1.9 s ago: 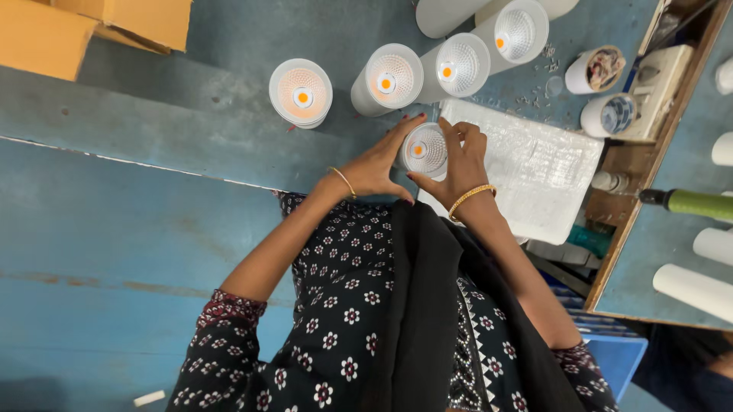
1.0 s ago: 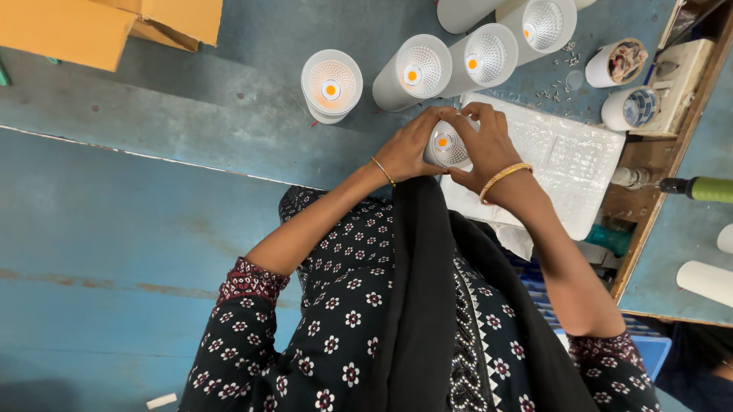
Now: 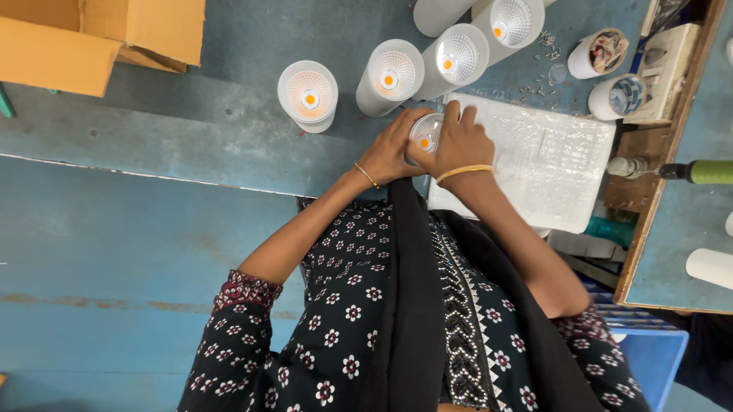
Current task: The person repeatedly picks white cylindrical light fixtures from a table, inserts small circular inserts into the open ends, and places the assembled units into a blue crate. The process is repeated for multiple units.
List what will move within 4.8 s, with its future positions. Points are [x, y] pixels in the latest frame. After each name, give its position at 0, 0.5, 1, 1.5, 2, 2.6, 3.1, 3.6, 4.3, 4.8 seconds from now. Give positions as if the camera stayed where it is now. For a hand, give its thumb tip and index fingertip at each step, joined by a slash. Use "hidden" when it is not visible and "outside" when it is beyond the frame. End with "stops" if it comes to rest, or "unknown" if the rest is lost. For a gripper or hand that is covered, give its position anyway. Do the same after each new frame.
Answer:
left hand: [429, 172]/[429, 113] [422, 128]/[425, 122] [423, 121]/[434, 127] [448, 134]/[442, 121] [434, 127]/[420, 117] [430, 122]/[424, 118] [442, 134]/[427, 121] [441, 115]/[427, 109] [446, 118]/[425, 102] [437, 115]/[424, 111]
right hand: [409, 147]/[449, 118] [444, 170]/[449, 136] [448, 158]/[439, 134] [441, 154]/[441, 130] [401, 164]/[424, 125] [405, 167]/[422, 128] [407, 163]/[430, 132] [415, 156]/[432, 124] [416, 153]/[434, 124] [420, 162]/[430, 133]

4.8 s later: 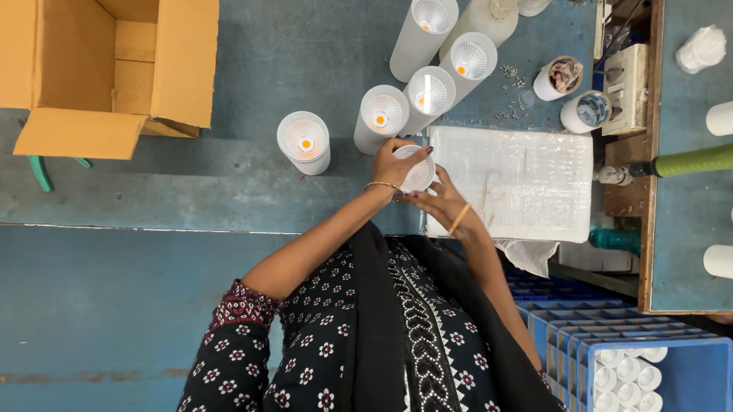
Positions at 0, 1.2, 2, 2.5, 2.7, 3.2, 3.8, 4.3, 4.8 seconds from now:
left hand: [425, 148]/[413, 147] [411, 152]/[413, 151] [423, 160]/[406, 154] [427, 164]/[412, 161] [411, 159]/[416, 157] [423, 166]/[420, 160] [416, 159]/[404, 156] [413, 155]/[407, 153] [400, 152]/[402, 155]
right hand: [416, 193]/[422, 166] [421, 184]/[415, 159] [409, 193]/[417, 163] [398, 202]/[408, 161] [416, 188]/[412, 166] [403, 201]/[410, 170] [408, 197]/[413, 168] [408, 190]/[410, 165] [422, 177]/[409, 167]

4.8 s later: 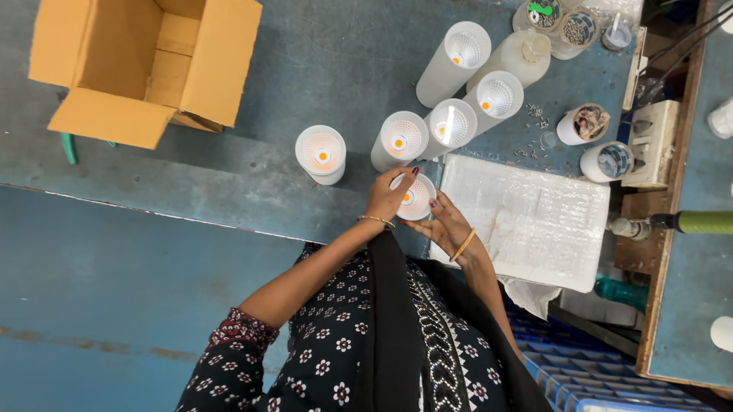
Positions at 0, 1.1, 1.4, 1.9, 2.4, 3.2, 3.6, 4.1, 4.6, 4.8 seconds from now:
white cylindrical light fixture: [412, 197] [418, 194] [414, 199] [401, 202] [366, 181] [366, 181] [369, 179] [377, 186] [374, 189] [380, 196]
left hand: [414, 174]/[415, 177] [416, 182]/[410, 167] [395, 198]/[392, 180] [384, 209]/[381, 179] [356, 171]/[357, 172] [356, 178]/[365, 160] [365, 172]/[366, 164] [367, 171]/[364, 175] [364, 179]/[356, 185] [372, 178]/[361, 183]
right hand: [432, 202]/[421, 188] [424, 201]/[425, 183] [432, 200]/[426, 186] [419, 194]/[420, 203] [384, 169]/[381, 179] [383, 172]/[381, 184] [383, 174]/[383, 184] [393, 190]/[393, 176] [389, 180]/[388, 191] [395, 195]/[396, 188]

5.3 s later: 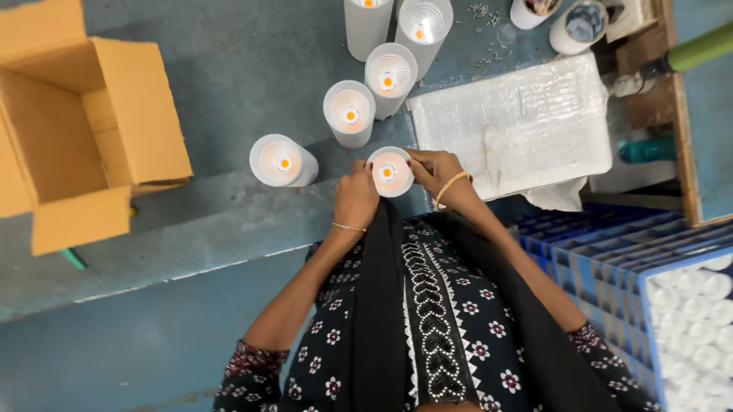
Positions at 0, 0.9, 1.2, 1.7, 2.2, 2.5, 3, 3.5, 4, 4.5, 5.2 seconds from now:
white cylindrical light fixture: [389, 173] [399, 162] [399, 160] [401, 160] [394, 168] [382, 172] [364, 172] [359, 170] [359, 168] [373, 167] [469, 101]
left hand: [372, 164]/[367, 166] [386, 145]/[380, 150] [383, 159]/[378, 150] [395, 165]/[376, 152] [384, 146]/[367, 163] [370, 176]/[357, 151] [353, 159]/[344, 162] [341, 162]/[339, 164] [340, 167]/[337, 165] [361, 152]/[348, 157] outside
right hand: [410, 164]/[402, 151] [417, 153]/[416, 139] [417, 141]/[419, 146] [421, 161]/[420, 136] [409, 179]/[414, 143] [397, 155]/[393, 145] [379, 172]/[381, 153] [374, 162]/[375, 164] [373, 155]/[374, 159] [360, 196]/[391, 142] [476, 97]/[513, 55]

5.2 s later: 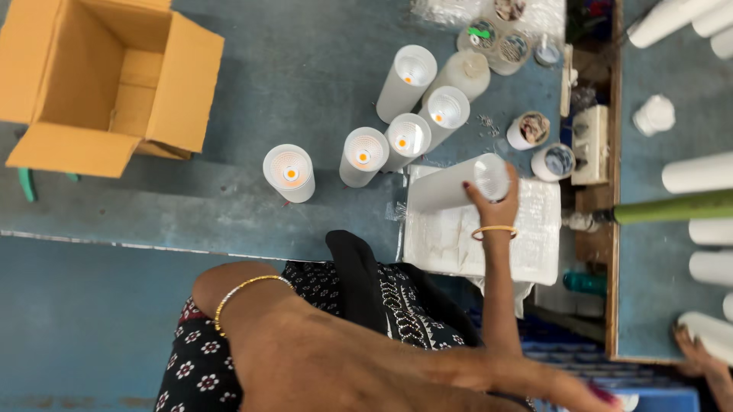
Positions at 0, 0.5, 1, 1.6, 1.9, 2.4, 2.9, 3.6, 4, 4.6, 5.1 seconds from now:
white cylindrical light fixture: [458, 187] [470, 143] [474, 137] stops
white cylindrical light fixture: [291, 174] [291, 174] [291, 174] [304, 172] [311, 173] [304, 177] [302, 179] [303, 179] [300, 179] [313, 179] [315, 180]
white rim ring: [287, 167] [287, 167] [287, 167] [304, 166] [314, 168] [307, 173] [306, 176] [308, 176] [307, 175] [321, 176] [324, 177]
left hand: outside outside/[695, 350] [315, 209]/[254, 160] [336, 196]/[316, 149] [340, 195]/[323, 149] [309, 175]/[310, 177] [312, 174]/[311, 175] [315, 171]/[313, 148] [336, 219]/[297, 144] [341, 209]/[328, 158] [343, 209]/[330, 158]
right hand: [464, 186]/[501, 164] [463, 141]/[506, 114] [453, 171]/[465, 151] [324, 192]/[347, 149] [351, 170]/[363, 154] [347, 173]/[350, 187] [334, 186]/[344, 176] [341, 185]/[349, 186] [315, 188]/[338, 155] [332, 195]/[353, 151] [330, 194]/[358, 154]

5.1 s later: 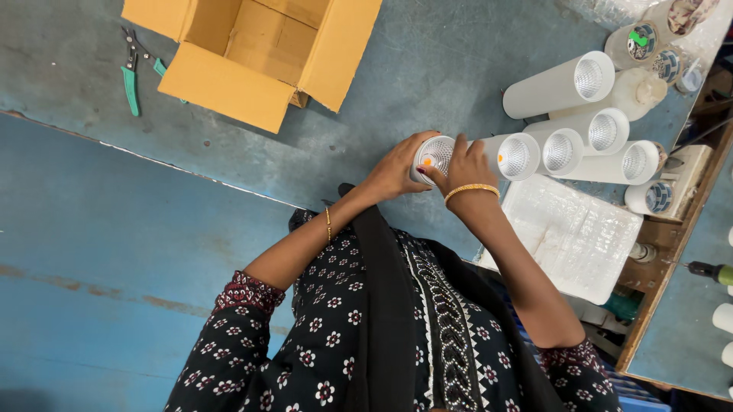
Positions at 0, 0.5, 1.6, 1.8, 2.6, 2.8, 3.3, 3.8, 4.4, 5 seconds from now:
white rim ring: [438, 161] [440, 160] [441, 160] [440, 160] [460, 209] [446, 206] [442, 200] stops
left hand: [430, 190]/[435, 135] [433, 190]/[437, 133] [429, 186]/[437, 133] [429, 188]/[436, 133] [429, 190]/[435, 134] [417, 194]/[429, 135] [473, 245]/[483, 210] [413, 167]/[412, 133] [413, 166]/[417, 141] [415, 161]/[420, 141]
right hand: [423, 172]/[463, 138] [437, 167]/[455, 130] [425, 178]/[457, 131] [427, 180]/[452, 131] [457, 235]/[460, 187] [429, 215]/[455, 184] [475, 178]/[468, 167] [445, 195]/[444, 165] [433, 197]/[436, 177] [436, 188]/[433, 178]

